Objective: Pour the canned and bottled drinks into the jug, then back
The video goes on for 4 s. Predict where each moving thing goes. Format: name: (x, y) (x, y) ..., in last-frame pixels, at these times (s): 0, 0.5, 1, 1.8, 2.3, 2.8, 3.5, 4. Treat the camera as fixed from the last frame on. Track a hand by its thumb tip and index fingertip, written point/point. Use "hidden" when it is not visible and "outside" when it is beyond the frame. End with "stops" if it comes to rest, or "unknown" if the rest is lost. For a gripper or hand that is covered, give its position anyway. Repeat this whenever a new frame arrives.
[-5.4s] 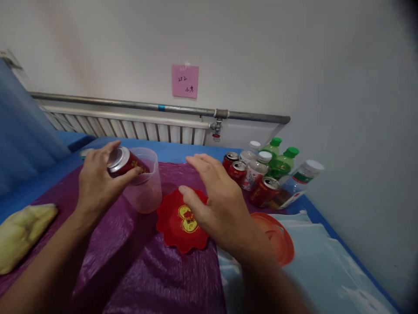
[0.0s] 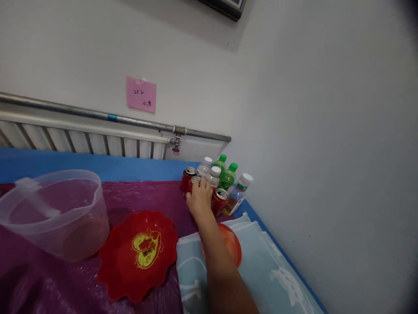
red drink can: (194, 186) (168, 198) (47, 292) (28, 196) (40, 197) stops
right hand: (190, 192)/(193, 182) (173, 197)/(172, 198) outside/(57, 252) (105, 254)/(100, 213) (119, 234)/(115, 203) (119, 233)/(114, 205) (121, 231)/(115, 206) (124, 229)/(115, 211)

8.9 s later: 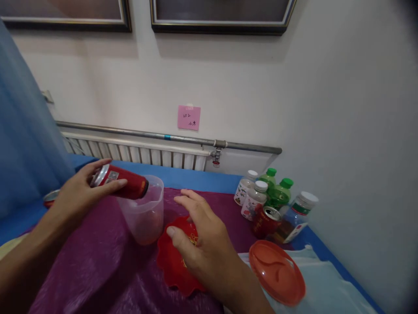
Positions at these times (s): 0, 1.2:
red drink can: (121, 181) (142, 188)
left hand: (125, 176)/(112, 160) (150, 190)/(141, 169)
right hand: (174, 228)/(172, 197) (181, 215)/(178, 195)

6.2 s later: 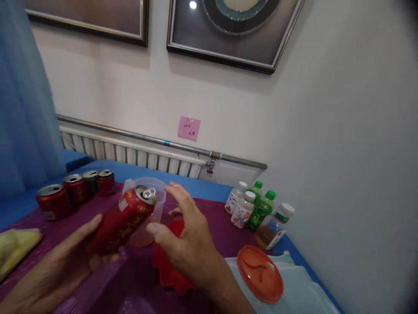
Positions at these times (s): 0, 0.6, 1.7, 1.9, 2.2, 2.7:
red drink can: (124, 220) hidden (145, 189) stops
right hand: (152, 228)/(159, 190) (185, 215)/(185, 193) (184, 213)/(183, 196) stops

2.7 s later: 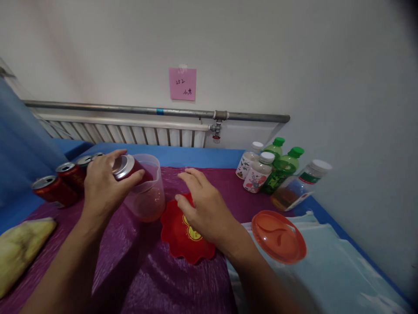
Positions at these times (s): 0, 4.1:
red drink can: (131, 169) (81, 183)
clear bottle with white floral label: (259, 173) (221, 219)
white bottle cap: (267, 157) (256, 175)
right hand: (181, 193)/(176, 174) (212, 205)/(223, 170)

